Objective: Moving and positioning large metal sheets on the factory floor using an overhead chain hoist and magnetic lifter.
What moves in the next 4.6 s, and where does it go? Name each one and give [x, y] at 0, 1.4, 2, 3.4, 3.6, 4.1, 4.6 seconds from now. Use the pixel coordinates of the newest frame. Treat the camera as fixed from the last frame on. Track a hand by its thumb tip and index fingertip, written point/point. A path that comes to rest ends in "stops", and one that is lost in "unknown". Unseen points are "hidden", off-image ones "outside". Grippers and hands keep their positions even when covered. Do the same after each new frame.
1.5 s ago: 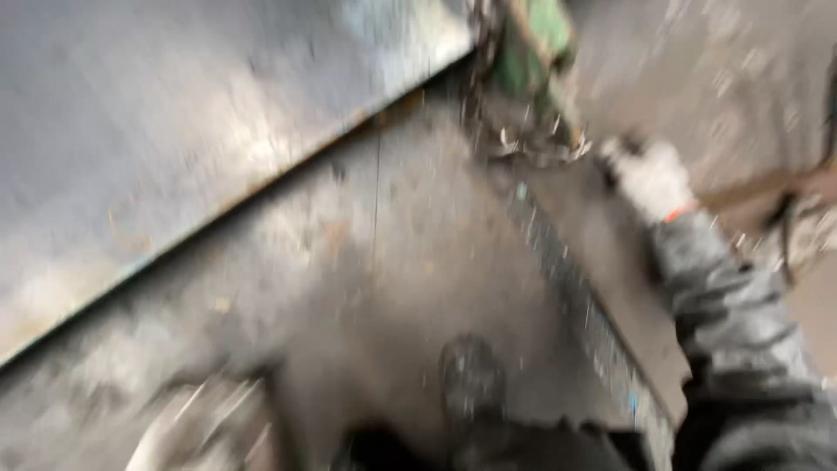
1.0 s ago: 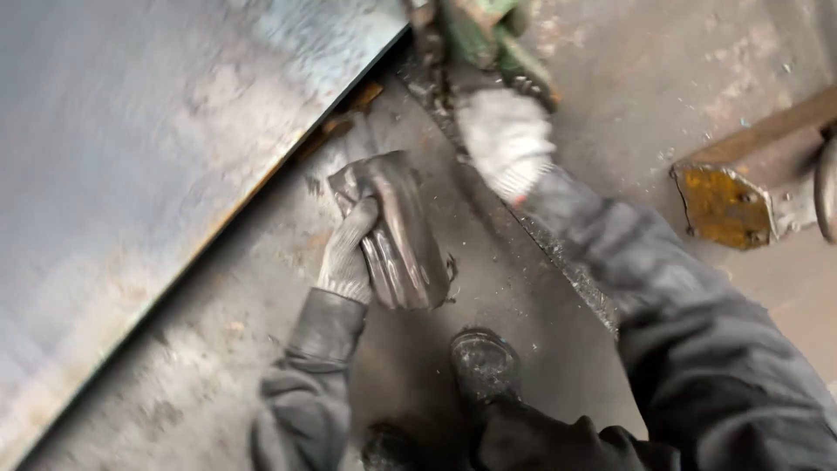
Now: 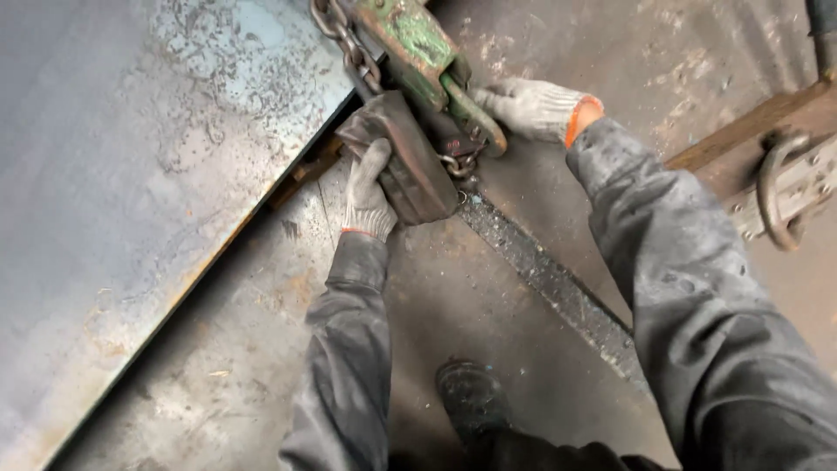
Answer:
plastic-wrapped hoist remote control: [403, 157] [497, 323] [447, 344] [536, 385] [585, 433] [573, 425] [570, 427]
steel hoist chain with hook: [460, 160] [548, 257] [437, 232] [565, 308] [610, 339] [643, 323] [641, 281]
left hand: [383, 148]/[385, 130] [481, 268]/[499, 263] [420, 303]/[469, 267] [546, 427]/[551, 324] [588, 464]/[594, 368] [585, 441]/[589, 369] [584, 438]/[617, 381]
right hand: [478, 99]/[486, 88] [668, 144]/[644, 155] [474, 149]/[487, 153] [667, 268]/[659, 265] [707, 272]/[689, 285] [660, 299]/[655, 297] [646, 305]/[633, 306]

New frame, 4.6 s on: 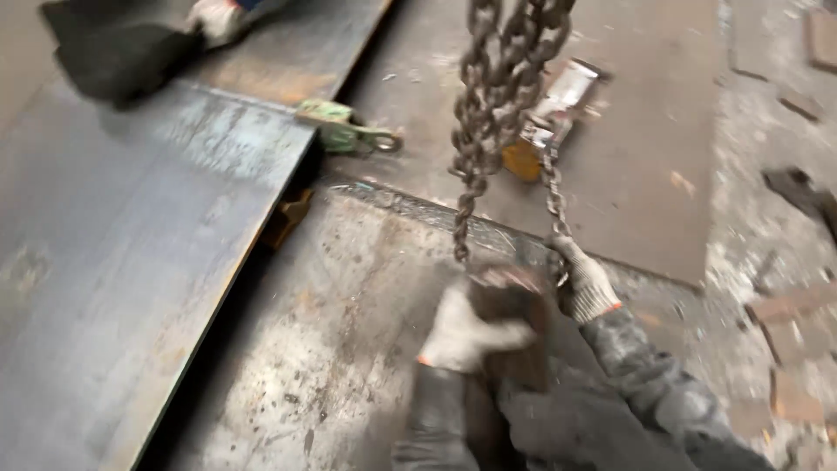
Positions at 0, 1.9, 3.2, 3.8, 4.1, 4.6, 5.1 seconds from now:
plastic-wrapped hoist remote control: [510, 327] [438, 152] [188, 183] [180, 184] [172, 185] [170, 189] [170, 194]
steel hoist chain with hook: [556, 229] [581, 183] [552, 221] [550, 240] [563, 232] [591, 216] [590, 197]
left hand: [521, 326]/[513, 272] [374, 167]/[395, 161] [70, 198]/[83, 144] [71, 203]/[82, 135] [47, 207]/[69, 148] [56, 217]/[51, 160] [55, 217]/[46, 164]
right hand: [559, 237]/[553, 244] [583, 184]/[568, 194] [558, 199]/[549, 207] [536, 220]/[530, 231] [552, 209]/[543, 222] [580, 183]/[561, 199] [580, 172]/[579, 154]

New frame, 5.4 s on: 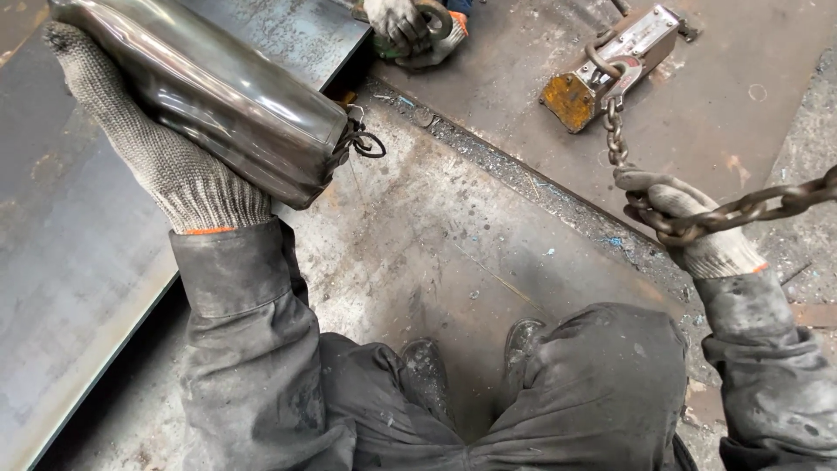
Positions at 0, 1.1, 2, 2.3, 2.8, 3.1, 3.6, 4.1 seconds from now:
plastic-wrapped hoist remote control: [212, 98] [244, 99] [293, 108] [270, 114] [234, 132] [275, 155] [401, 198] [369, 223]
steel hoist chain with hook: [647, 212] [724, 116] [727, 110] [777, 38] [740, 13] outside [549, 104] [516, 66]
left hand: [90, 90]/[83, 28] [124, 79]/[151, 23] [224, 63]/[255, 44] [198, 72]/[229, 51] [172, 120]/[194, 112] [210, 155]/[235, 125] [368, 181]/[373, 161] [373, 240]/[302, 180]
right hand: [654, 195]/[631, 184] [819, 101]/[736, 122] [689, 118]/[702, 107] [741, 55]/[773, 27] [690, 21]/[713, 12] outside [501, 125]/[528, 107] [475, 87]/[503, 76]

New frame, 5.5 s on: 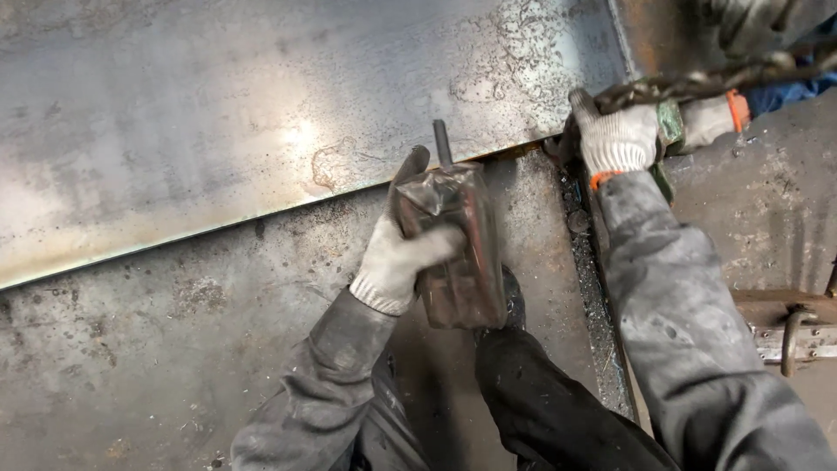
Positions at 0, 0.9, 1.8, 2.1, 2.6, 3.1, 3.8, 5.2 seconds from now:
plastic-wrapped hoist remote control: [452, 246] [407, 255] [409, 242] [415, 242] [394, 241] [397, 241] [395, 239] [527, 341]
steel hoist chain with hook: [621, 98] [601, 58] [593, 53] [599, 55] [587, 56] [582, 60] [580, 82] [833, 444]
left hand: [448, 240]/[432, 199] [390, 208]/[397, 196] [405, 229]/[399, 193] [412, 230]/[407, 192] [385, 227]/[379, 198] [395, 231]/[391, 204] [396, 229]/[391, 191] [538, 303]/[538, 290]
right hand: [603, 106]/[637, 126] [560, 50]/[578, 66] [547, 48]/[571, 64] [550, 46]/[580, 63] [543, 50]/[566, 67] [534, 59]/[559, 78] [536, 79]/[561, 90] outside

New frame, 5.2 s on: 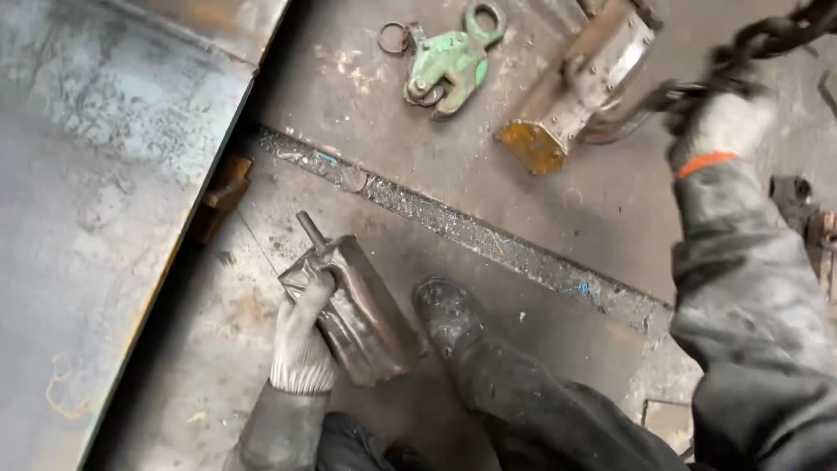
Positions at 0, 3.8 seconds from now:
plastic-wrapped hoist remote control: [353, 311] [455, 410]
left hand: [321, 284]/[330, 262] [439, 365]/[442, 341]
right hand: [753, 43]/[720, 55] [820, 58]/[791, 75]

